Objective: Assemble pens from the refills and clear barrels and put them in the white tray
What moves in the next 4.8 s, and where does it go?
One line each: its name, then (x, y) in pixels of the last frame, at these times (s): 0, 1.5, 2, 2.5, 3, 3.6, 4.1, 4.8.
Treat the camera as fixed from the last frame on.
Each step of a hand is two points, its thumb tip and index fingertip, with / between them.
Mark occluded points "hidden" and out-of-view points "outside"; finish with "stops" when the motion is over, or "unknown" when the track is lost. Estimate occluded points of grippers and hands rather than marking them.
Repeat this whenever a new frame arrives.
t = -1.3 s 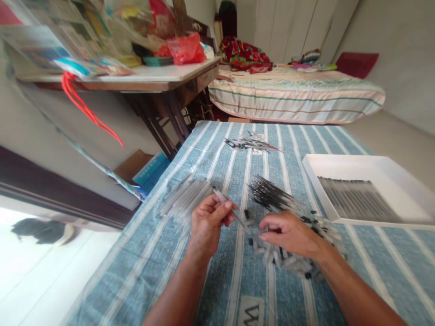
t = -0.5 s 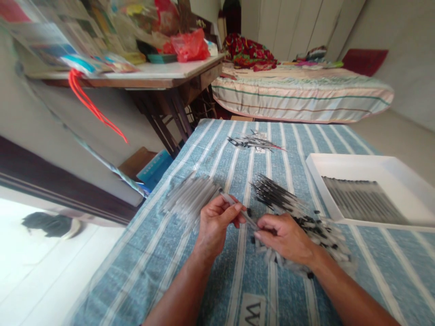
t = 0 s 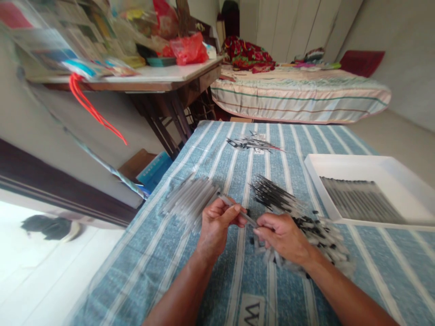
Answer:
clear pen with black end: (240, 212) (355, 191) (354, 193) hidden hidden hidden hidden hidden
clear pen barrel: hidden hidden hidden hidden hidden hidden (233, 213) (246, 230)
black pen refill: hidden hidden hidden hidden hidden (263, 210) (263, 210) (261, 224)
left hand: (241, 205)/(241, 209) (254, 209)/(251, 208) (254, 211)/(252, 210) (241, 208)/(240, 209) (225, 212)/(227, 215) (233, 218)/(234, 222) (239, 214)/(241, 217) (247, 234)/(252, 240)
right hand: (258, 230)/(263, 237) (352, 193)/(350, 197) (349, 195)/(348, 199) (353, 190)/(357, 195) (291, 200)/(290, 208) (272, 213)/(272, 217) (274, 214)/(274, 219) (274, 220)/(274, 228)

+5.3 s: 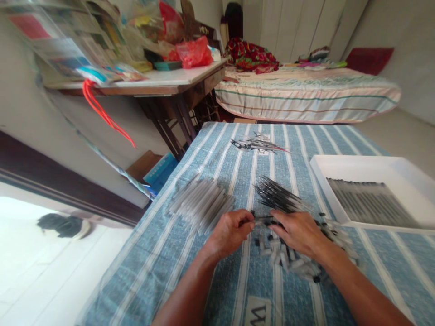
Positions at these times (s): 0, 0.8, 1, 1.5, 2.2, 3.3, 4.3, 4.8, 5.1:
clear pen barrel: (247, 223) (247, 222) (247, 223) (246, 215) (246, 215) (253, 225) (256, 230) (256, 231) (260, 231)
small black end plug: hidden hidden hidden hidden hidden (268, 223) (265, 229) (264, 231) hidden
left hand: (253, 227)/(255, 229) (249, 223)/(251, 227) (249, 226)/(252, 231) (253, 215)/(252, 215) (250, 214)/(249, 212) (263, 231)/(268, 228) (265, 236)/(267, 239) (265, 238)/(266, 238) (267, 244)/(264, 232)
right hand: (273, 223)/(270, 215) (280, 214)/(279, 219) (280, 215)/(277, 220) (273, 221)/(266, 213) (259, 230)/(258, 230) (272, 229)/(273, 232) (268, 233)/(266, 234) (266, 235)/(266, 236) (266, 234)/(266, 238)

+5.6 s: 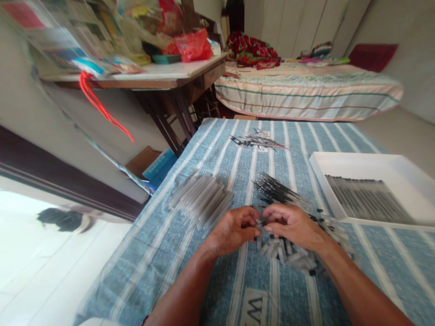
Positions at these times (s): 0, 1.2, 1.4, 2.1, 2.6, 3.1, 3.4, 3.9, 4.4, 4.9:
clear pen barrel: (257, 225) (256, 223) (256, 223) (258, 216) (249, 210) (247, 207) (238, 213) (235, 205) stops
small black end plug: hidden hidden hidden hidden hidden (250, 203) (232, 189) (209, 190) stops
left hand: (263, 235)/(260, 224) (260, 234)/(260, 225) (260, 235)/(260, 226) (261, 225)/(264, 214) (250, 213)/(251, 215) (253, 211)/(249, 214) (242, 199)/(239, 204) (229, 194)/(224, 195) stops
right hand: (264, 227)/(263, 223) (261, 221)/(269, 233) (261, 222)/(271, 235) (261, 213)/(271, 227) (259, 218)/(262, 222) (263, 211)/(266, 215) (267, 213)/(271, 215) (266, 222)/(269, 220) (267, 218)/(271, 216) (265, 218)/(269, 215)

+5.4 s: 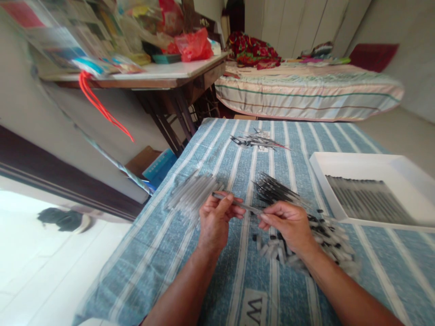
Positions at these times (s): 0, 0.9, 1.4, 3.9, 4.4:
clear pen barrel: (239, 205) (298, 181) (359, 191) hidden hidden
left hand: (234, 196)/(230, 198) (256, 201)/(251, 197) (264, 211)/(260, 210) (225, 207)/(226, 210) (226, 210)/(225, 213)
right hand: (262, 217)/(265, 218) (304, 186)/(302, 192) (361, 194)/(359, 197) (276, 209)/(274, 215) (274, 209)/(273, 213)

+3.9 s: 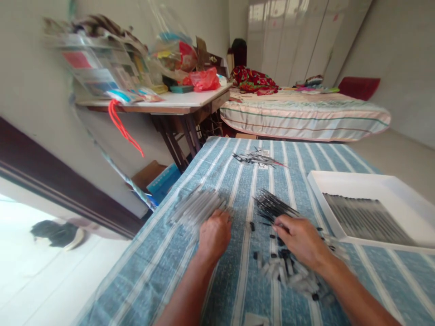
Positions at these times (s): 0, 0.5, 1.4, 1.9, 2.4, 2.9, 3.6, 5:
clear pen barrel: hidden hidden hidden hidden (245, 229) (250, 234) (244, 220) (259, 238)
black pen refill: hidden hidden hidden (268, 216) (267, 222) (264, 229) hidden hidden
left hand: (228, 223)/(229, 226) (229, 225)/(228, 229) (228, 229)/(233, 233) (234, 229)/(237, 233) (247, 233)/(251, 232) (254, 239)/(258, 240) (248, 221)/(247, 217) (267, 245)/(268, 239)
right hand: (278, 225)/(276, 231) (276, 226)/(275, 230) (281, 220)/(277, 220) (280, 222)/(274, 222) (280, 222)/(274, 222) (275, 229)/(267, 228) (278, 226)/(274, 228) (273, 236)/(270, 236)

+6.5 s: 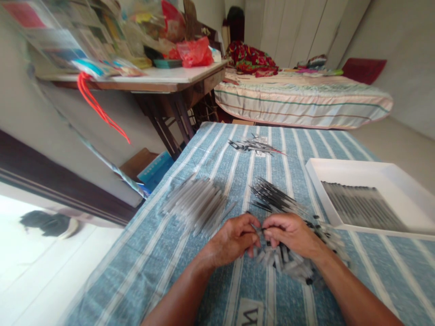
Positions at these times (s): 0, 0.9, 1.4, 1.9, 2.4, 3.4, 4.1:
clear pen barrel: (256, 230) (256, 232) (258, 232) (258, 231) (257, 230) (256, 229) (244, 216)
left hand: (259, 239)/(261, 232) (258, 243)/(259, 234) (258, 246)/(260, 236) (259, 244)/(259, 233) (259, 243)/(260, 232) (258, 241)/(262, 235) (249, 219)/(243, 223)
right hand: (265, 233)/(264, 238) (264, 236)/(266, 242) (261, 230)/(271, 247) (262, 230)/(270, 245) (262, 231)/(270, 243) (263, 228)/(271, 238) (279, 215)/(279, 219)

